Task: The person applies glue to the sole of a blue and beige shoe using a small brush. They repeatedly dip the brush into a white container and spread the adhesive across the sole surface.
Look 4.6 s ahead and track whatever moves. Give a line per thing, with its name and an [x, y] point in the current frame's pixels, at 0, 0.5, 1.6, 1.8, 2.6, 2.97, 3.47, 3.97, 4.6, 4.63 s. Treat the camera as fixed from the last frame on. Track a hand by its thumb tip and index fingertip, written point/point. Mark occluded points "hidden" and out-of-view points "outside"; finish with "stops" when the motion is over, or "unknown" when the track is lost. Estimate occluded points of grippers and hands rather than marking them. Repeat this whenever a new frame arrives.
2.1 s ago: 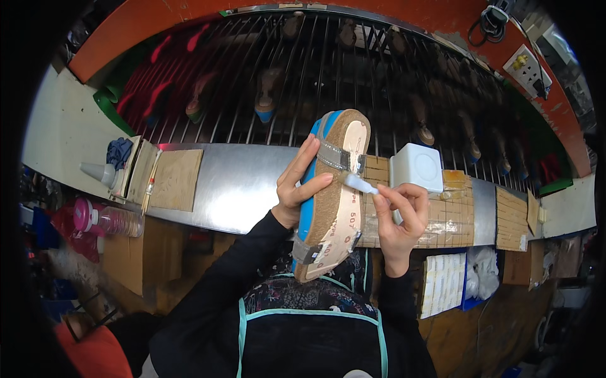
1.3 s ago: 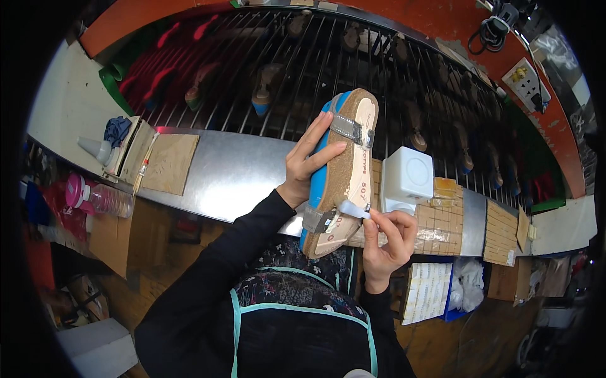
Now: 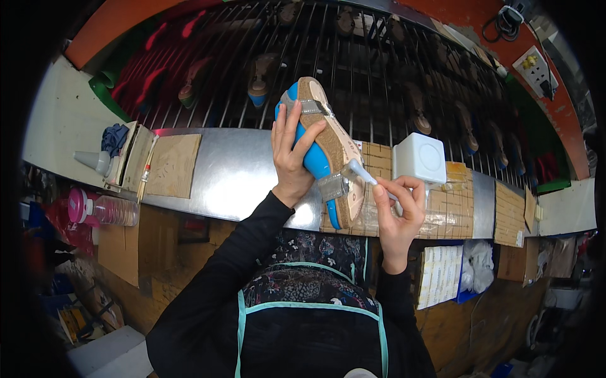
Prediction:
blue and beige sandal: [322, 153] [325, 151] [335, 147] [336, 152] [334, 176] [298, 154] [268, 188] [346, 184] [338, 199] [339, 199]
small white glue brush: [365, 175] [367, 204] [370, 206] [349, 227] [365, 229] [427, 211] [419, 215] [406, 192] [362, 168] [363, 166]
left hand: [332, 147]/[326, 122] [331, 143]/[323, 118] [347, 140]/[330, 107] [353, 143]/[337, 108] [358, 186]/[353, 125] [239, 164]/[285, 110] [250, 165]/[300, 148] [319, 156]/[347, 164] [328, 201]/[334, 183] [328, 201]/[334, 183]
right hand: [375, 188]/[379, 180] [374, 215]/[377, 208] [371, 221]/[384, 211] [361, 231]/[368, 225] [369, 230]/[381, 223] [432, 222]/[434, 222] [426, 222]/[428, 223] [409, 205]/[416, 198] [374, 184]/[378, 173] [374, 183]/[379, 172]

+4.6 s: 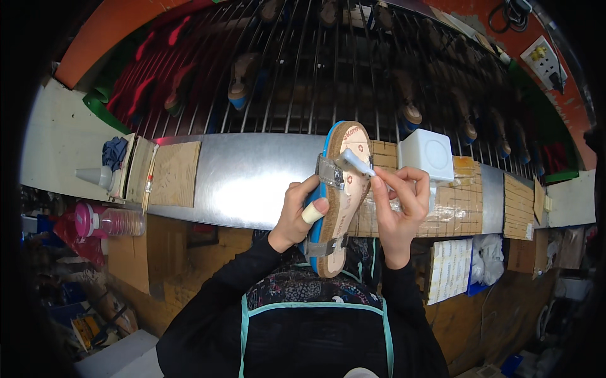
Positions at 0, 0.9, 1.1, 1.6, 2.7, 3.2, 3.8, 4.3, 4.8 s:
blue and beige sandal: [338, 198] [346, 193] [348, 198] [342, 187] [334, 168] [298, 150] [312, 147] [341, 158] [349, 166]
small white glue brush: [361, 164] [370, 183] [377, 163] [361, 190] [361, 171] [344, 203] [347, 220] [342, 225] [337, 236]
left hand: [325, 203]/[334, 181] [330, 167]/[354, 170] [335, 172]/[356, 171] [322, 157]/[350, 156] [300, 135]/[335, 139] [278, 140]/[295, 124] [274, 112]/[311, 104] [319, 115]/[353, 119] [328, 122]/[361, 126]
right hand: [373, 181]/[378, 170] [380, 190]/[385, 179] [388, 179]/[394, 167] [371, 200]/[377, 188] [374, 184]/[379, 173] [354, 218]/[358, 207] [356, 225]/[360, 216] [351, 231]/[354, 221] [349, 236]/[349, 229]

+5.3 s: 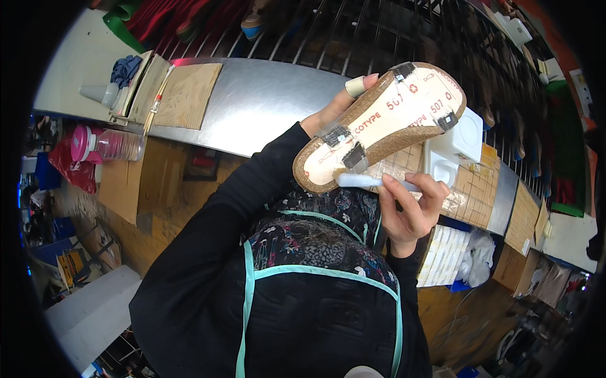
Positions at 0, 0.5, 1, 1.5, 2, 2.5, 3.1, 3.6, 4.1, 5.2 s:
blue and beige sandal: [381, 125] [385, 127] [347, 102] [331, 40] [339, 23] stops
small white glue brush: [365, 181] [412, 134] [376, 134] [395, 136] [402, 140] [405, 141] [386, 129] [313, 83] [330, 109] [345, 108]
square cardboard piece: [187, 95] [187, 95] [187, 95] [187, 95] [187, 95] [196, 97] [266, 100] [304, 111] [313, 109] [315, 109]
left hand: [368, 71]/[399, 91] [369, 88]/[397, 108] [322, 64]/[361, 79] [309, 26]/[339, 39] [321, 26]/[316, 28] [188, 112]/[165, 117] [258, 131]/[245, 118] [309, 162]/[302, 130] [325, 160]/[318, 127] [320, 156]/[317, 125]
right hand: [375, 190]/[382, 182] [417, 153]/[428, 143] [392, 145]/[390, 137] [400, 138]/[391, 137] [407, 141]/[398, 138] [414, 139]/[403, 137] [392, 123]/[381, 114] [324, 112]/[317, 88] [334, 134]/[333, 112] [357, 132]/[352, 107]

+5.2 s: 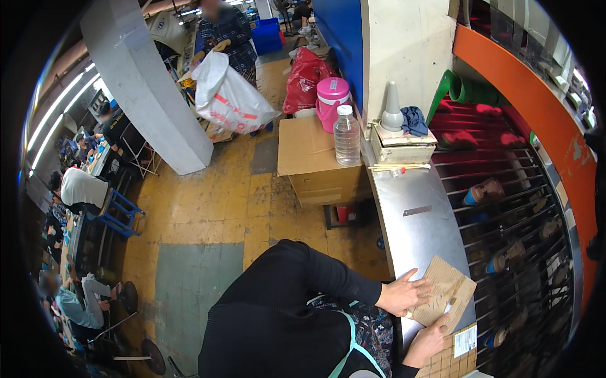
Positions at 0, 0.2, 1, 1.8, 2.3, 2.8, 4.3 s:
small white glue brush: [447, 309] [444, 316] [463, 299] [458, 316] [453, 329] [447, 313] [463, 279]
square cardboard piece: [442, 293] [441, 294] [439, 295] [440, 296] [442, 296] [443, 281] [444, 278]
left hand: [404, 314]/[426, 299] [405, 314]/[428, 298] [405, 317]/[424, 299] [402, 314]/[426, 300] [404, 313]/[431, 299] [400, 279]/[422, 284] [405, 281]/[419, 276]
right hand: [433, 327]/[451, 313] [429, 334]/[448, 320] [452, 316]/[463, 306] [468, 318]/[467, 326] [462, 332]/[461, 335] [454, 319]/[452, 321] [466, 290]/[467, 286]

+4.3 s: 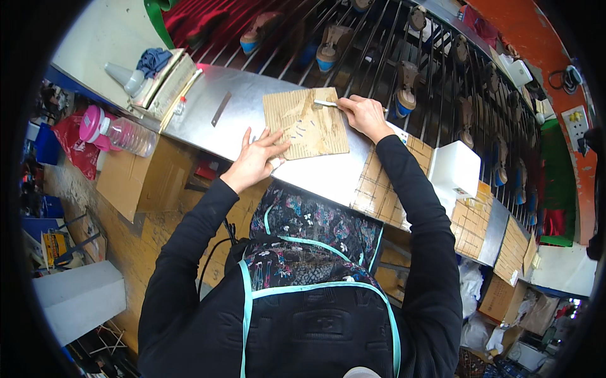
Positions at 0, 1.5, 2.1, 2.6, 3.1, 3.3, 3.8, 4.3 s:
small white glue brush: [329, 103] [343, 99] [317, 151] [323, 124] [410, 216] [433, 224] [442, 219] [429, 191]
square cardboard piece: [305, 123] [312, 128] [308, 124] [311, 124] [325, 140] stops
left hand: [281, 162]/[288, 145] [281, 163]/[290, 147] [283, 162]/[274, 132] [284, 160]/[279, 134] [275, 157]/[283, 129] [270, 157]/[280, 130] [268, 159]/[277, 130] [278, 167]/[283, 135]
right hand: [343, 107]/[340, 104] [355, 110]/[354, 106] [335, 154]/[334, 152] [339, 141]/[334, 130] [416, 222]/[405, 221] [435, 232]/[428, 231] [449, 230]/[449, 230] [426, 202]/[425, 199]

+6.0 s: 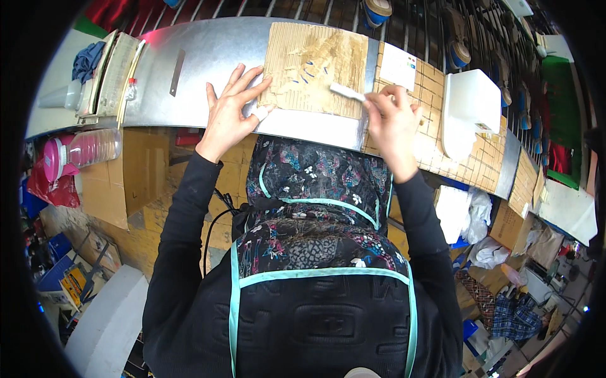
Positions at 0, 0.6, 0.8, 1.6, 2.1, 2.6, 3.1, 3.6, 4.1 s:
small white glue brush: [350, 93] [235, 56] [212, 49] [340, 47] [435, 72] [431, 84] [466, 160] [463, 155] [460, 164]
square cardboard piece: [314, 70] [200, 85] [181, 80] [164, 78] stops
blue and beige sandal: [377, 11] [377, 11] [377, 11] outside [368, 50] [356, 79] [430, 44] outside [392, 52]
left hand: [268, 107]/[269, 82] [172, 112]/[163, 90] [155, 106]/[146, 87] [274, 74]/[265, 43] [320, 22]/[354, 29] [322, 58]/[344, 60] [311, 151]/outside [366, 95]/outside [334, 4]/[426, 63]
right hand: [373, 100]/[371, 94] [250, 66]/[249, 73] [222, 59]/[220, 65] [352, 6]/[374, 4] [394, 97]/[416, 89] [404, 99]/[409, 111] [470, 173]/[472, 171] [469, 166]/[471, 164] [465, 174]/[456, 176]

